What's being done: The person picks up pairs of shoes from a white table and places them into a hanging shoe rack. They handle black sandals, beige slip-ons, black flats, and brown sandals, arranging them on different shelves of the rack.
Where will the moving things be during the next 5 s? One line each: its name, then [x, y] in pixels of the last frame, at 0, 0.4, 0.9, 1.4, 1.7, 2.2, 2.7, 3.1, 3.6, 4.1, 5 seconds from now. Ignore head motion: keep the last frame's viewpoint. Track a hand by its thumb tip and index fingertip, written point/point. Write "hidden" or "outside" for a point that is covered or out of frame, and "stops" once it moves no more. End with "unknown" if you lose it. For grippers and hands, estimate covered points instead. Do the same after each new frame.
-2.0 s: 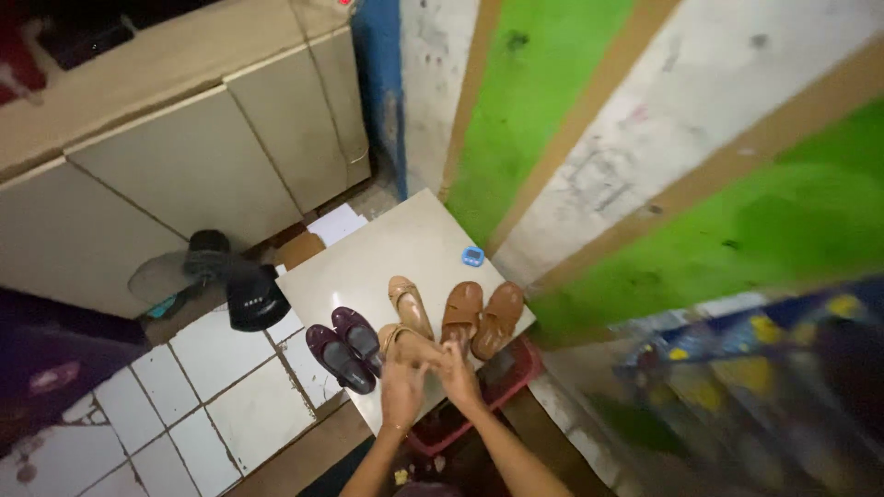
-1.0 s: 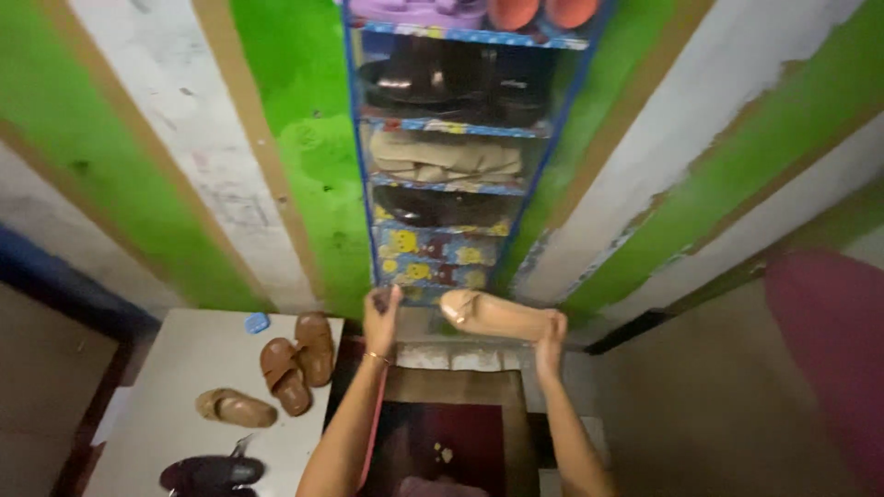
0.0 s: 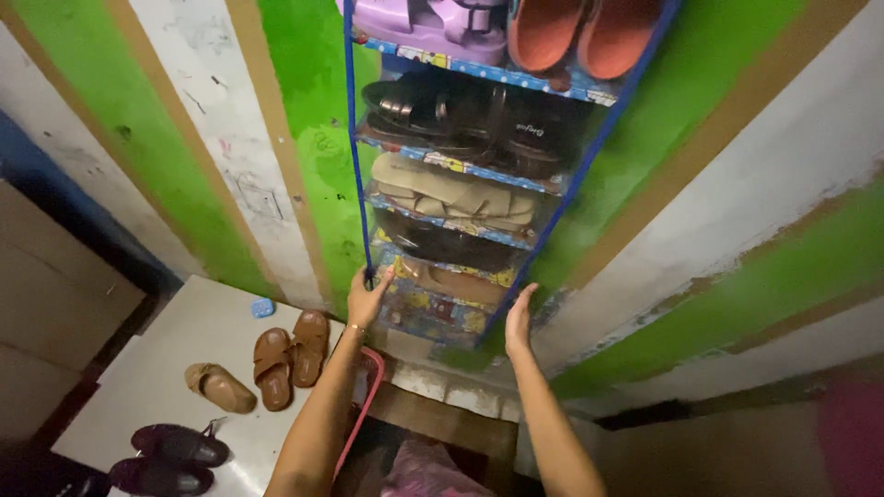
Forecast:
beige flat shoe: [456, 283] [427, 285] stops
beige flat shoe: [221, 388] [221, 388] [221, 388] [221, 388] [221, 388] [221, 388] [221, 388] [235, 385] [215, 387] [176, 386] [396, 386]
left hand: [393, 268]/[369, 267] [386, 256]/[374, 258] [386, 260]/[378, 258] [365, 314]/[334, 292] [294, 351]/[264, 332] [179, 392]/[151, 398] [198, 402]/[176, 407] [207, 414]/[197, 421] [204, 416]/[211, 421] [183, 391]/[188, 390] [367, 381]/[373, 375]
right hand: [537, 282]/[525, 289] [528, 289]/[519, 291] [503, 296]/[511, 297] [447, 332]/[493, 327] [354, 349]/[395, 337] [263, 379]/[263, 379] [242, 403]/[242, 400] [263, 421]/[262, 414] [243, 413]/[215, 400] [190, 445]/[168, 447] [452, 363]/[454, 356]

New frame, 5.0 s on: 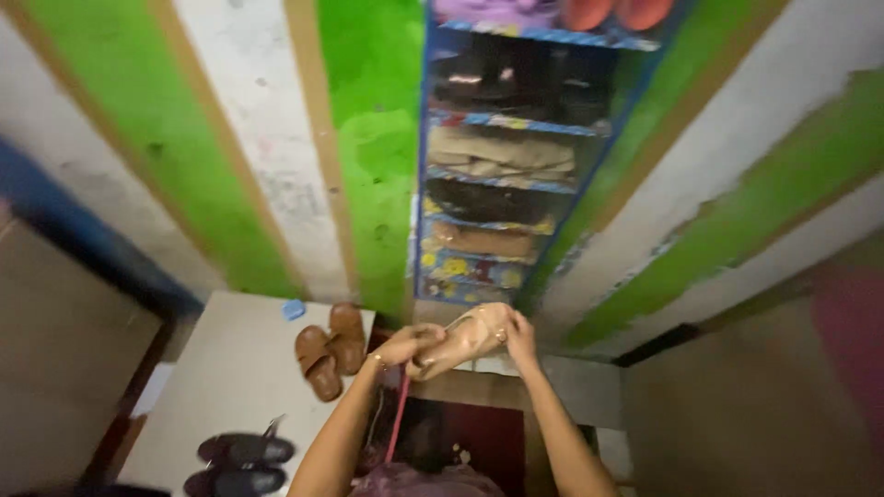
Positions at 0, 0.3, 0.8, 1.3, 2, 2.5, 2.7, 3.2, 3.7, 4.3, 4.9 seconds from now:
beige flat shoe: [461, 341] [570, 303] [583, 261] [564, 254] [512, 247] [502, 249] [495, 249] [491, 250] [502, 248] hidden hidden
left hand: [442, 337]/[443, 333] [423, 257]/[414, 256] [404, 227]/[406, 233] [413, 219]/[415, 244] [415, 221]/[418, 239] [410, 224]/[416, 245] [410, 223]/[413, 238] [414, 221]/[419, 239] [424, 232]/[425, 241] [390, 319]/[377, 321] [277, 442]/[274, 454]
right hand: [505, 313]/[504, 308] [625, 305]/[617, 307] [621, 271]/[611, 275] [599, 254]/[594, 255] [547, 232]/[549, 230] [530, 242]/[522, 239] [541, 257]/[540, 251] [531, 255]/[528, 257] [552, 253]/[547, 254] [458, 305]/[468, 307] [310, 412]/[312, 410]

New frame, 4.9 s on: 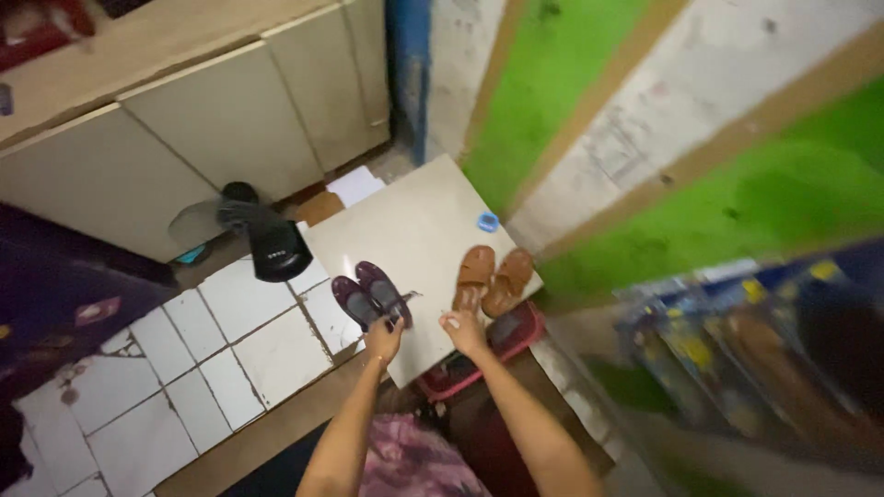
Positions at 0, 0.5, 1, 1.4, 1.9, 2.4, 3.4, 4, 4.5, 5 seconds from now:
dark purple flat shoe: [383, 293] [387, 293] [396, 290] [413, 313] [477, 317] [628, 402] [833, 492] [717, 382] [705, 379] [705, 379]
dark purple flat shoe: [359, 305] [366, 307] [372, 305] [383, 320] [427, 290] [521, 305] [641, 407] [652, 397] [652, 406] outside
left hand: [405, 318]/[394, 320] [393, 331]/[383, 338] [397, 324]/[384, 331] [405, 334]/[399, 335] [438, 331]/[422, 328] [478, 315]/[479, 308] [623, 357]/[617, 355] [629, 358]/[627, 359] [628, 361]/[622, 361] [659, 336]/[624, 318]
right hand: [440, 318]/[441, 316] [407, 328]/[403, 322] [412, 326]/[411, 315] [423, 334]/[420, 330] [493, 345]/[493, 342] [624, 448]/[634, 449] outside [743, 421]/[773, 414] [757, 446]/[730, 431] outside

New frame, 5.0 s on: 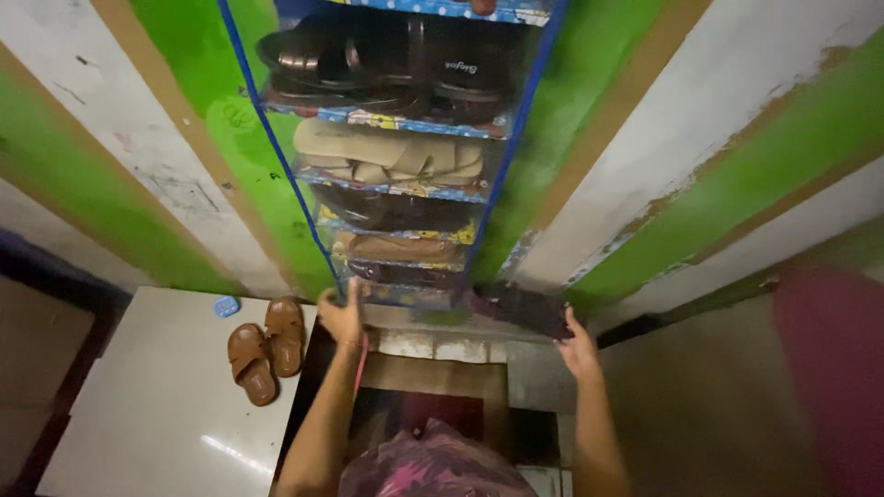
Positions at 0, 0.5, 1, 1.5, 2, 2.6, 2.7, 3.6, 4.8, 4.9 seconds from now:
dark purple flat shoe: [518, 309] [514, 280] [465, 275] [432, 288] [428, 288] hidden hidden hidden hidden hidden
brown slide sandal: [285, 335] [285, 335] [285, 335] [285, 335] [285, 335] [285, 335] [285, 335] [285, 335] [301, 330] [303, 335]
left hand: [358, 280]/[337, 288] [347, 254]/[337, 260] [349, 258]/[342, 271] [351, 262]/[341, 272] [348, 262]/[339, 271] [350, 300]/[330, 296] [347, 312]/[329, 309] [277, 386]/[263, 402] [283, 380]/[275, 387] [283, 380]/[275, 391]
right hand: [564, 304]/[555, 311] [542, 277]/[537, 288] [487, 254]/[490, 262] [458, 265]/[450, 266] [477, 259]/[466, 252] [468, 284]/[488, 294] [452, 291]/[480, 304] [314, 370]/[328, 363] [312, 360]/[315, 358] [321, 361]/[323, 356]

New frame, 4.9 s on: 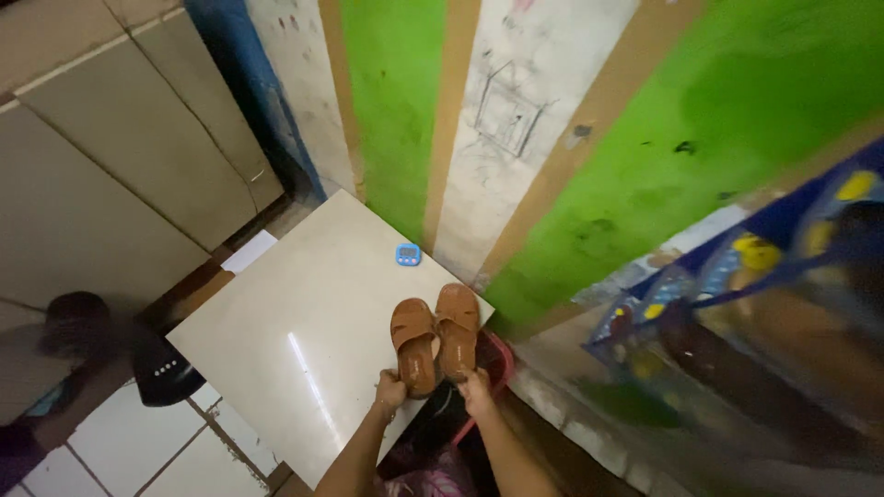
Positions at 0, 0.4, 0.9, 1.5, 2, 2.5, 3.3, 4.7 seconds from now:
brown slide sandal: [414, 347] [456, 387] [535, 381] [567, 383] [565, 388] [564, 385] [563, 308] hidden
brown slide sandal: [457, 331] [530, 402] outside outside [839, 482] [647, 406] [670, 391] [670, 391]
left hand: [417, 373]/[401, 377] [425, 401]/[417, 404] [469, 388]/[463, 390] [497, 383]/[480, 383] [491, 388]/[475, 385] [498, 381]/[478, 376] [474, 271]/[452, 287] [596, 256]/[581, 283]
right hand: [457, 369]/[460, 364] [547, 443]/[555, 434] outside outside [841, 462]/[821, 472] [681, 429]/[682, 432] [833, 459]/[750, 434] [744, 439]/[716, 427]

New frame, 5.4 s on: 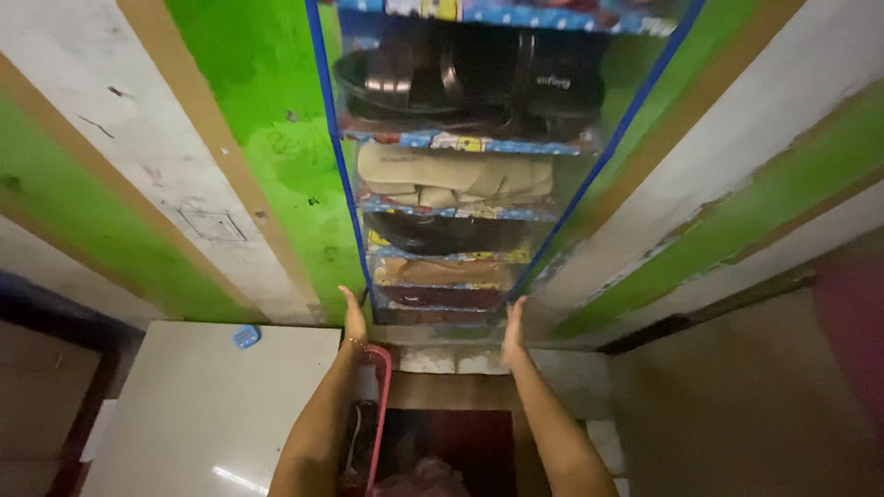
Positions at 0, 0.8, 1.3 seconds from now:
left hand: [341, 284]/[347, 285] [439, 294]/[417, 249] [453, 348]/[450, 339]
right hand: [529, 297]/[512, 301] [456, 287]/[507, 253] [521, 331]/[515, 323]

